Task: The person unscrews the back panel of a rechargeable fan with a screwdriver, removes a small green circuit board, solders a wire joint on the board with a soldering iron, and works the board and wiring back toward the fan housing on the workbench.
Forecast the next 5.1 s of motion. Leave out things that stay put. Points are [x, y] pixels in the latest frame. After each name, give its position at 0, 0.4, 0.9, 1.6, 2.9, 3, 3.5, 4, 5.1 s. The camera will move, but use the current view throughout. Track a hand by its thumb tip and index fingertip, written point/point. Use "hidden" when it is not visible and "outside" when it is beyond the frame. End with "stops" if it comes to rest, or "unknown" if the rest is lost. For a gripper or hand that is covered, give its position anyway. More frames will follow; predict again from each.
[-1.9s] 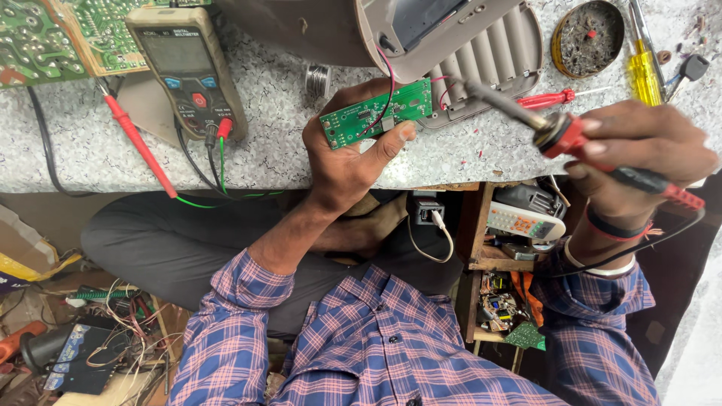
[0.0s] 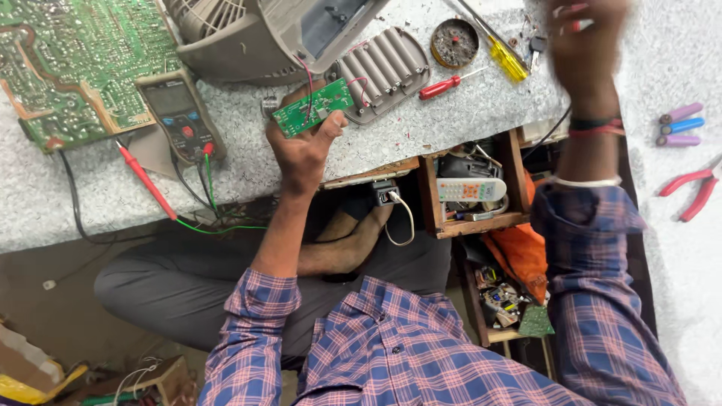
small green circuit board: [312, 108] [328, 111] [342, 122] [341, 124] [352, 133] [353, 131] [355, 126] [356, 130] [361, 132]
left hand: [339, 116]/[322, 87] [353, 122]/[336, 91] [352, 127]/[349, 99] [340, 128]/[351, 104] [347, 137]/[362, 117] [348, 136]/[360, 119] [350, 132]/[355, 121] [355, 133]/[359, 127] [359, 136]/[362, 130]
right hand: [517, 5]/outside [408, 19]/[401, 14] [425, 23]/[428, 21] [419, 111]/[412, 107] [408, 109]/[409, 103] [405, 110]/[407, 107] [402, 114]/[404, 112] [404, 117]/[407, 117] [406, 123]/[416, 105]

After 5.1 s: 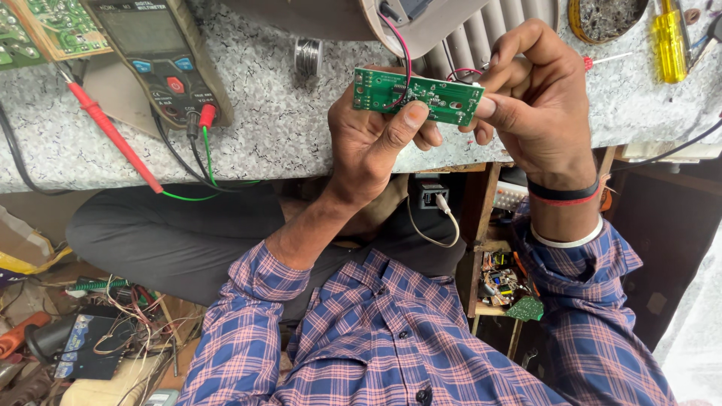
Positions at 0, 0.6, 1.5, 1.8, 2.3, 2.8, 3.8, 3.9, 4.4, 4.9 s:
small green circuit board: [417, 97] [416, 94] [412, 90] [403, 77] [412, 77] [415, 78] [423, 94] stops
tiny metal component: hidden hidden [515, 71] [510, 65] [506, 63] [518, 59] [469, 51] [468, 53] [468, 53] [471, 58]
left hand: [416, 109]/[420, 95] [417, 105]/[403, 64] [406, 113]/[405, 84] [383, 104]/[400, 78] [395, 107]/[407, 81] [401, 109]/[411, 84] [420, 117]/[422, 74] stops
right hand: [481, 97]/[502, 73] [485, 98]/[503, 77] [530, 67]/[534, 58] [527, 61]/[522, 57] [523, 59]/[517, 53] [532, 58]/[526, 51] [479, 49]/[480, 42] [475, 50]/[477, 46] [474, 52]/[476, 50] [480, 57]/[477, 46]

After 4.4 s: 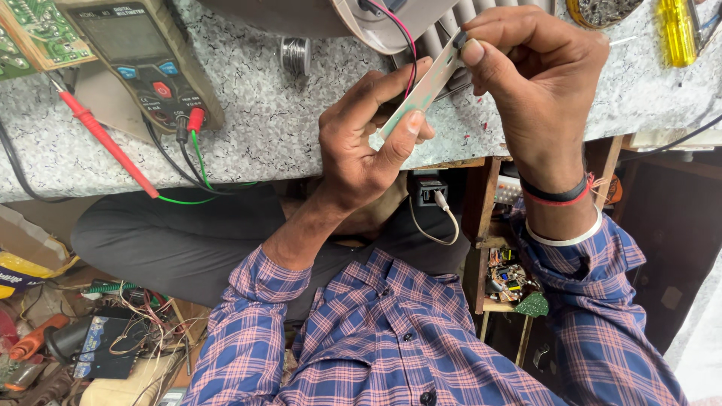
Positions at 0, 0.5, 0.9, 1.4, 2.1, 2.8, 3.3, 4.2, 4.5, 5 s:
small green circuit board: [421, 90] [418, 90] [418, 90] [420, 84] [416, 82] [414, 75] [416, 75] [417, 73] [428, 77] [390, 100]
tiny metal component: [463, 45] [466, 50] [466, 53] [466, 68] [471, 80] [470, 66] [468, 60] [465, 57] [470, 51] [489, 92]
left hand: [416, 115]/[418, 68] [415, 112]/[419, 69] [416, 113]/[422, 71] [408, 107]/[419, 72] [398, 96]/[414, 67] [397, 97]/[407, 69] [400, 99]/[410, 71] [400, 92]/[411, 60] [415, 105]/[420, 73] [396, 133]/[348, 114]
right hand: [469, 44]/[471, 41] [475, 48]/[472, 37] [476, 54]/[474, 57] [483, 61]/[480, 48] [487, 71]/[488, 68] [466, 72]/[492, 57] [468, 59]/[481, 52] [466, 65]/[479, 50] [466, 59]/[479, 53] [483, 90]/[504, 81]

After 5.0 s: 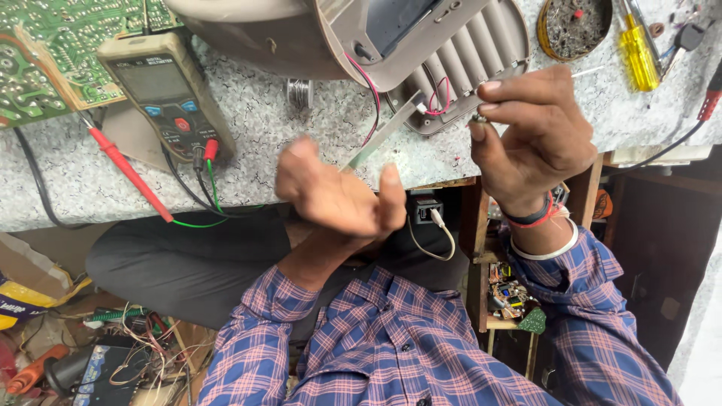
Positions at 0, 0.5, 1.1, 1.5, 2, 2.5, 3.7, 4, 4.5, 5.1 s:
red-handled soldering iron: hidden hidden hidden hidden hidden [703, 58] [632, 28] [674, 92] [629, 166] [587, 174]
tiny metal component: [477, 117] [471, 170] [485, 166] [482, 174] [456, 128] [447, 114] [450, 112] [448, 116] [454, 113] [461, 118]
left hand: [393, 157]/[349, 141] [461, 192]/[450, 152] [476, 183]/[477, 160] [477, 185]/[492, 173] [455, 139]/[458, 116] [438, 126]/[442, 103] [444, 124]/[447, 103] [443, 124]/[445, 105] [449, 124]/[452, 100] [456, 130]/[458, 108]
right hand: [471, 116]/[490, 107] [450, 179]/[482, 157] [457, 171]/[493, 159] [458, 178]/[493, 176] [658, 99]/[666, 89] [711, 55]/[712, 39] [672, 42]/[655, 52] [718, 97]/[680, 116] [635, 203]/[659, 174] [603, 209]/[623, 189]

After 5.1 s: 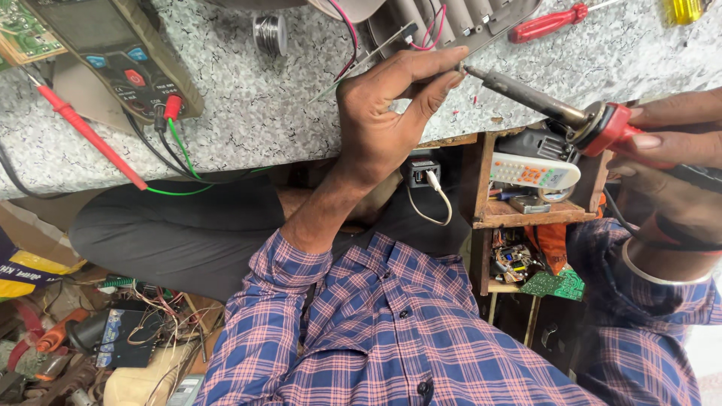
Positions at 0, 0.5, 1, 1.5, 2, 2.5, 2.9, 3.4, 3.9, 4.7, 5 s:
red-handled soldering iron: [604, 129] [598, 128] [596, 131] [611, 127] [718, 52] [546, 79] [574, 57] [572, 46] [565, 47] [625, 30] outside
tiny metal component: [461, 67] [459, 68] [457, 68] [456, 67] [464, 83] [477, 102] [480, 96] [480, 109] [475, 114] [454, 94] [446, 84]
left hand: [457, 81]/[458, 54] [455, 81]/[457, 54] [454, 82]/[457, 56] [452, 80]/[453, 54] [461, 95]/[457, 69] [469, 113]/[468, 96] [468, 112]/[475, 85] [466, 120]/[473, 101] [467, 123]/[468, 105] [448, 104]/[447, 82] [442, 91]/[442, 74]
right hand: [619, 168]/[643, 144] [615, 164]/[635, 147] [608, 166]/[628, 150] [621, 162]/[640, 151] [592, 108]/[613, 100] [472, 105]/[520, 129] [484, 108]/[543, 106] [486, 114]/[557, 93] [478, 118]/[544, 94] [570, 119]/[601, 64] outside

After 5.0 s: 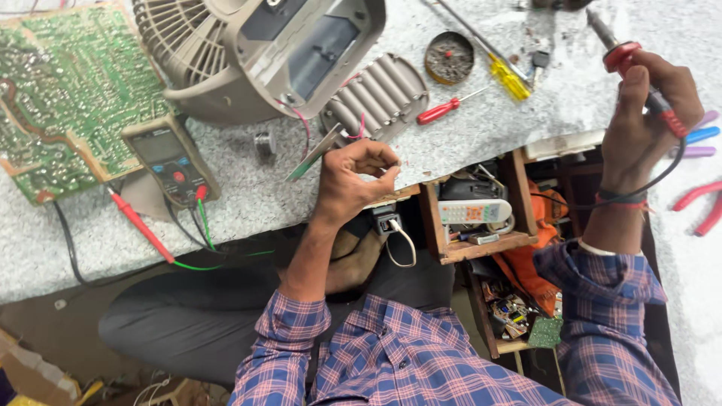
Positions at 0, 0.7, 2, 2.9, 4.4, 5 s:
small green circuit board: [315, 153] [315, 153] [315, 153] [315, 153] [342, 155] [343, 154]
red-handled soldering iron: [622, 58] [575, 24] [570, 40] [570, 40] hidden hidden
tiny metal component: [398, 165] [390, 149] [375, 158] [402, 125] [378, 135] [379, 132]
left hand: [397, 170]/[393, 159] [389, 154]/[387, 144] [369, 162]/[362, 152] [350, 163]/[337, 149] [359, 159]/[356, 137] [359, 158]/[358, 138]
right hand: [642, 81]/[635, 67] [579, 49]/[586, 26] [381, 162]/[379, 159] [406, 127]/[407, 128] [380, 136]/[385, 127] [380, 132]/[389, 127]

